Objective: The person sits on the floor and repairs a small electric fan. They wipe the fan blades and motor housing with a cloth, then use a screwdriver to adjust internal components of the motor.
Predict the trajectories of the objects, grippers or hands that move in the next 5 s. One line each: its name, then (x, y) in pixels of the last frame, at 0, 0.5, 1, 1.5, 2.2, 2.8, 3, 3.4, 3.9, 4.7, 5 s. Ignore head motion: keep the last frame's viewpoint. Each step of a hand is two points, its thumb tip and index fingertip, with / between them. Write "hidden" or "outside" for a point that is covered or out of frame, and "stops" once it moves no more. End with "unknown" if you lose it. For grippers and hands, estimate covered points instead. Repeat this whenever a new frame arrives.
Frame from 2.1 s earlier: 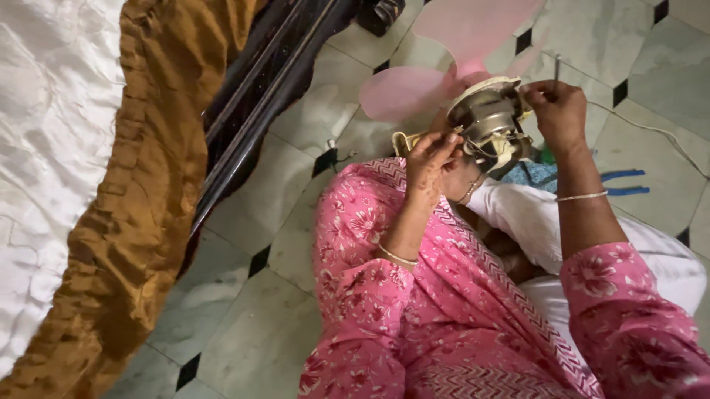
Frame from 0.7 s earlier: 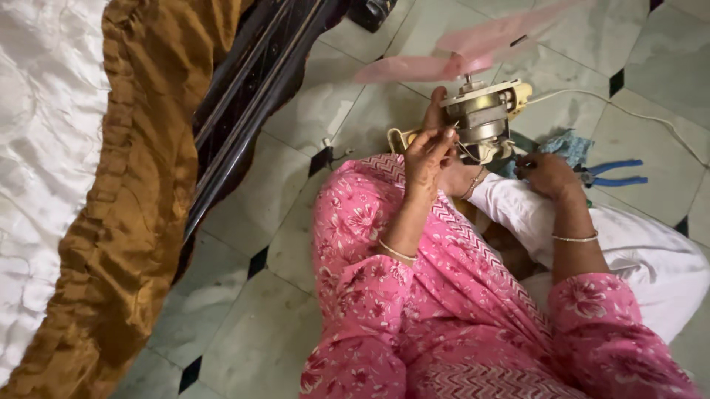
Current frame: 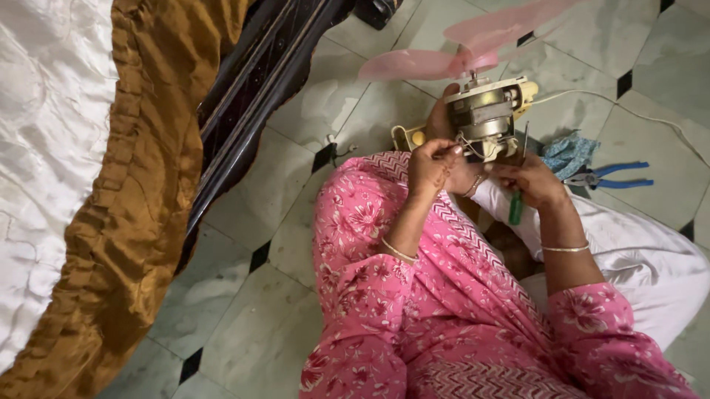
green-handled screwdriver: (519, 177) (536, 168) (545, 168) stops
left hand: (459, 149)/(455, 148) (468, 158)/(466, 154) (476, 154)/(474, 148) (477, 158)/(476, 153) (467, 146)/(472, 143) (471, 154)/(471, 153) (470, 155)/(470, 152) (472, 155)/(471, 153) (476, 156)/(474, 153) (479, 155)/(477, 153) (484, 155)/(479, 154)
right hand: (488, 168)/(492, 164) (511, 152)/(513, 158) (519, 148)/(526, 162) (522, 145)/(525, 160) (528, 156)/(525, 157) (531, 154)/(521, 154) (532, 155)/(521, 155) (531, 156)/(523, 155) (534, 149)/(521, 155) (544, 156)/(525, 156) (529, 154)/(521, 154)

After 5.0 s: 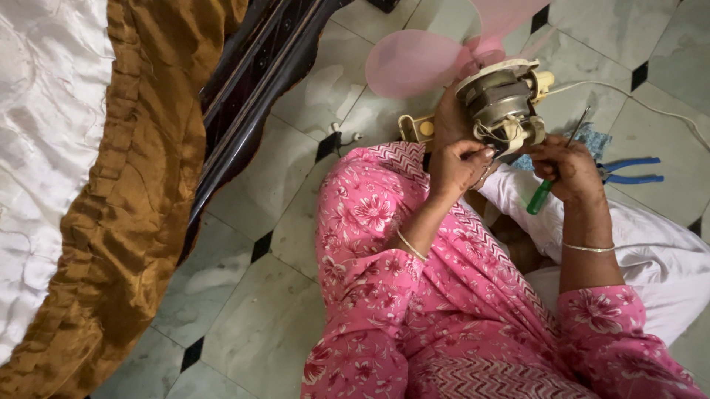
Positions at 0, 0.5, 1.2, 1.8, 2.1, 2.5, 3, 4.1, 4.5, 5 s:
green-handled screwdriver: (559, 162) (559, 161) (559, 161) (554, 164) (552, 165) (554, 163) (553, 163) (580, 151) (530, 183) (522, 155)
left hand: (492, 150)/(487, 149) (479, 151)/(476, 150) (495, 147)/(492, 145) (497, 146)/(494, 145) (494, 155)/(492, 154) (491, 153)/(493, 154) (491, 155)/(491, 153) (483, 153)/(480, 151) (484, 152)/(481, 152) (484, 171)/(478, 153)
right hand: (539, 150)/(531, 150) (541, 147)/(536, 150) (560, 153)/(530, 151) (534, 155)/(529, 152) (529, 155)/(528, 152) (532, 154)/(528, 151) (529, 153)/(526, 151) (604, 130)/(565, 131) (543, 161)/(531, 172) (541, 150)/(539, 147)

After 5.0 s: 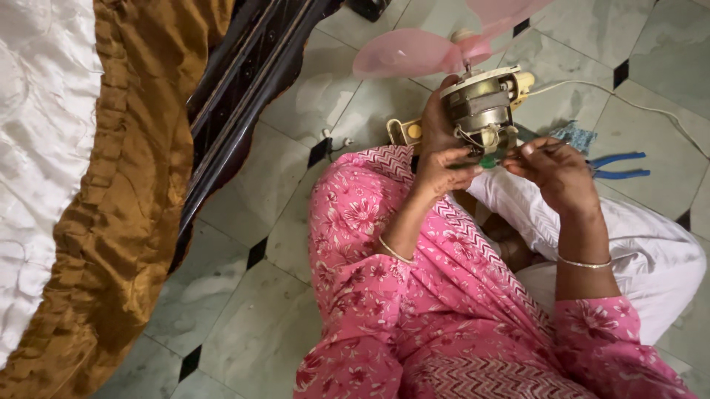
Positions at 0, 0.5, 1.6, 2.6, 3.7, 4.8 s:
green-handled screwdriver: (510, 155) (480, 165) (414, 162) (414, 163) (420, 166) (422, 170)
left hand: (474, 171)/(467, 154) (455, 78)/(490, 92) (402, 161)/(402, 157) (403, 162)/(401, 162) (398, 158)/(399, 158) (404, 175)/(408, 163)
right hand: (528, 150)/(526, 147) (472, 172)/(469, 150) (472, 165)/(476, 151) stops

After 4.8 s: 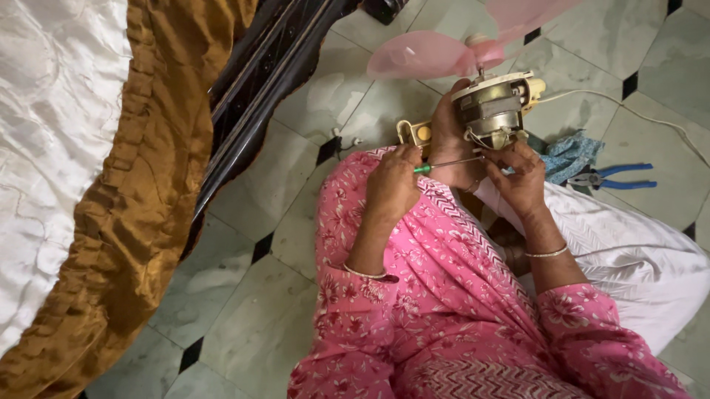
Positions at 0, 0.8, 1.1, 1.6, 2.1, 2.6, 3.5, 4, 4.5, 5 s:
left hand: (413, 171)/(417, 159) (415, 177)/(415, 167) (412, 182)/(414, 167) (421, 177)/(419, 169) (409, 179)/(404, 181) (426, 187)/(412, 168) (411, 181)/(403, 177) (414, 183)/(413, 180) (409, 182)/(412, 172) (414, 185)/(416, 173)
right hand: (485, 163)/(486, 150) (487, 162)/(485, 150) (484, 171)/(486, 150) (454, 167)/(442, 174) (451, 165)/(446, 165) (462, 168)/(459, 160) (461, 173)/(463, 165) (456, 174)/(452, 166) (458, 168)/(456, 162) (475, 179)/(463, 187)

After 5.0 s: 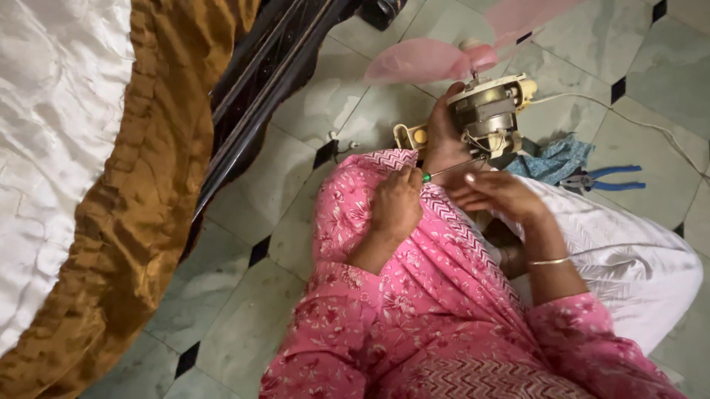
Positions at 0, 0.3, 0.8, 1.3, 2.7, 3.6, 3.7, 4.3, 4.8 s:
small electric fan with pink blades: (484, 104) (484, 104) (484, 104) (484, 104) (484, 104) (484, 104) (495, 97) stops
green-handled screwdriver: (432, 175) (436, 179) (432, 181) (436, 178) (443, 171) (439, 168) (446, 160) (466, 167) (469, 154)
left hand: (414, 187)/(416, 175) (424, 187)/(422, 178) (418, 188)/(419, 189) (421, 189)/(424, 186) (434, 179)/(431, 166) (448, 175)/(440, 166) (461, 171)/(452, 150) (477, 171)/(475, 151) (486, 156)/(479, 144)
right hand: (474, 182)/(462, 189) (457, 171)/(452, 170) (477, 185)/(466, 182) (465, 166)/(461, 170) (476, 163)/(474, 162) (493, 166)/(488, 161) (496, 160)/(492, 160) (498, 158)/(513, 148) (500, 158)/(509, 147)

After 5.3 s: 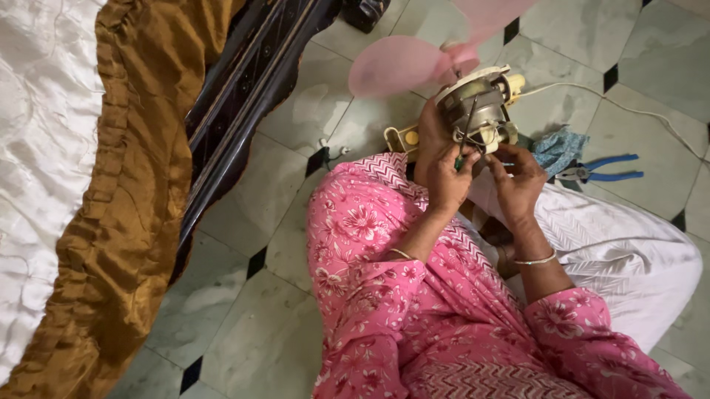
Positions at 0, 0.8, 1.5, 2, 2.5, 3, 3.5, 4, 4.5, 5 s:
green-handled screwdriver: (461, 151) (440, 163) (423, 175) (420, 173) (423, 174) (423, 174) (424, 165) (429, 187) (438, 171) (431, 180)
left hand: (477, 154)/(471, 152) (453, 171)/(451, 153) (412, 180)/(418, 169) (413, 181)/(417, 171) (418, 180)/(423, 169) (423, 175)/(418, 189) (415, 171)/(413, 166) (428, 194)/(431, 199) (434, 180)/(429, 174) (433, 187)/(432, 189)

